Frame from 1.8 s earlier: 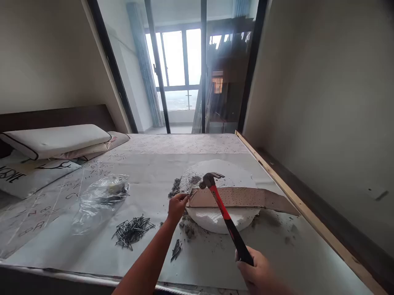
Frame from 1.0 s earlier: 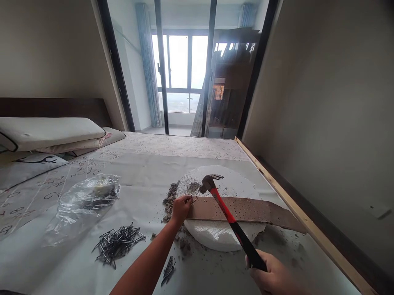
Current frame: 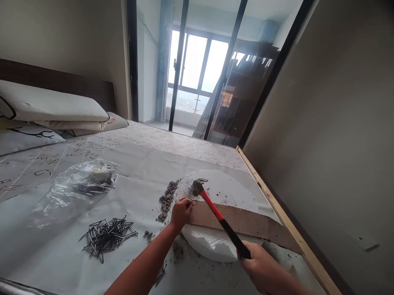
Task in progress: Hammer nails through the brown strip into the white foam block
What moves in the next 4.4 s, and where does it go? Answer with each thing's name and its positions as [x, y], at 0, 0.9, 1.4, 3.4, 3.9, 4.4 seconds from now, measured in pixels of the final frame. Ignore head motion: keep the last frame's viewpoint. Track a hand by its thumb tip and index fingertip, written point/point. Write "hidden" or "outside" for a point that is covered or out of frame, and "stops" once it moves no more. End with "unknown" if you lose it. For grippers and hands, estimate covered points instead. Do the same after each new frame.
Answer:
red and black claw hammer: [221, 219] [222, 214] [222, 239] hidden hidden [235, 221]
left hand: [192, 202]/[195, 205] [190, 205]/[193, 203] [171, 220]/[173, 220] [200, 198]/[199, 201] [199, 199]/[198, 201] [197, 202]/[198, 204]
right hand: [241, 260]/[243, 259] [238, 263]/[239, 259] outside unknown

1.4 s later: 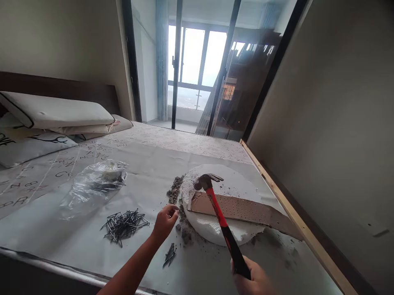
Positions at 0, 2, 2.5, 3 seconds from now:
red and black claw hammer: [223, 224] hidden hidden [235, 209]
left hand: [177, 211]/[179, 211] [202, 191]/[202, 193] [202, 192]/[202, 194] [200, 194]/[201, 196]

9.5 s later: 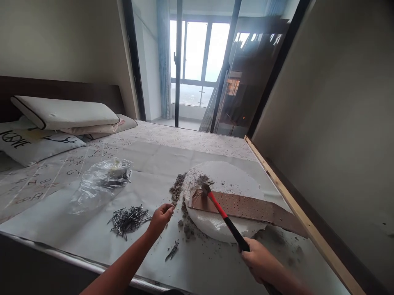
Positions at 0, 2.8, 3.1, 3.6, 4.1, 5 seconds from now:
red and black claw hammer: [224, 216] [237, 213] [227, 207] [231, 201] [235, 202] [224, 248]
left hand: [175, 207]/[174, 208] [207, 190]/[208, 194] [207, 191]/[207, 194] [205, 193]/[206, 196] [204, 194]/[206, 196] [172, 235]/[173, 234]
right hand: [244, 258]/[243, 254] [245, 254]/[247, 254] [246, 242]/[247, 242] [245, 239]/[247, 239] [250, 241]/[254, 242] outside

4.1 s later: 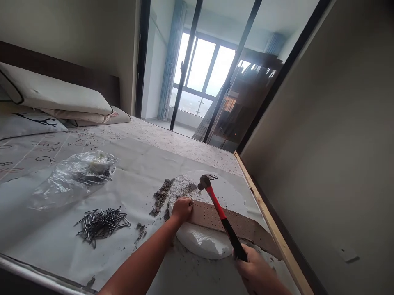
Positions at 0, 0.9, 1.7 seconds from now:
red and black claw hammer: [222, 216] [206, 267] [221, 262]
left hand: [191, 205]/[193, 207] [150, 248]/[151, 247] [149, 260]/[152, 260]
right hand: [234, 260]/[238, 262] outside outside

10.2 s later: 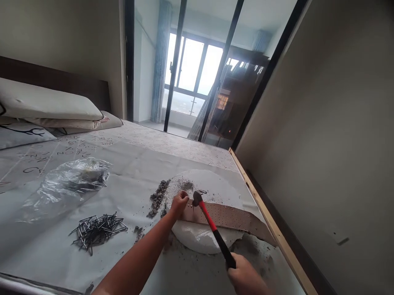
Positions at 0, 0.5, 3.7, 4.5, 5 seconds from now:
red and black claw hammer: [214, 229] [216, 228] hidden hidden [229, 225]
left hand: [188, 200]/[189, 199] [180, 196]/[180, 196] [202, 202]/[200, 203] [200, 201]/[200, 204] [198, 204]/[198, 207]
right hand: [231, 270]/[233, 268] [234, 278]/[235, 277] unknown

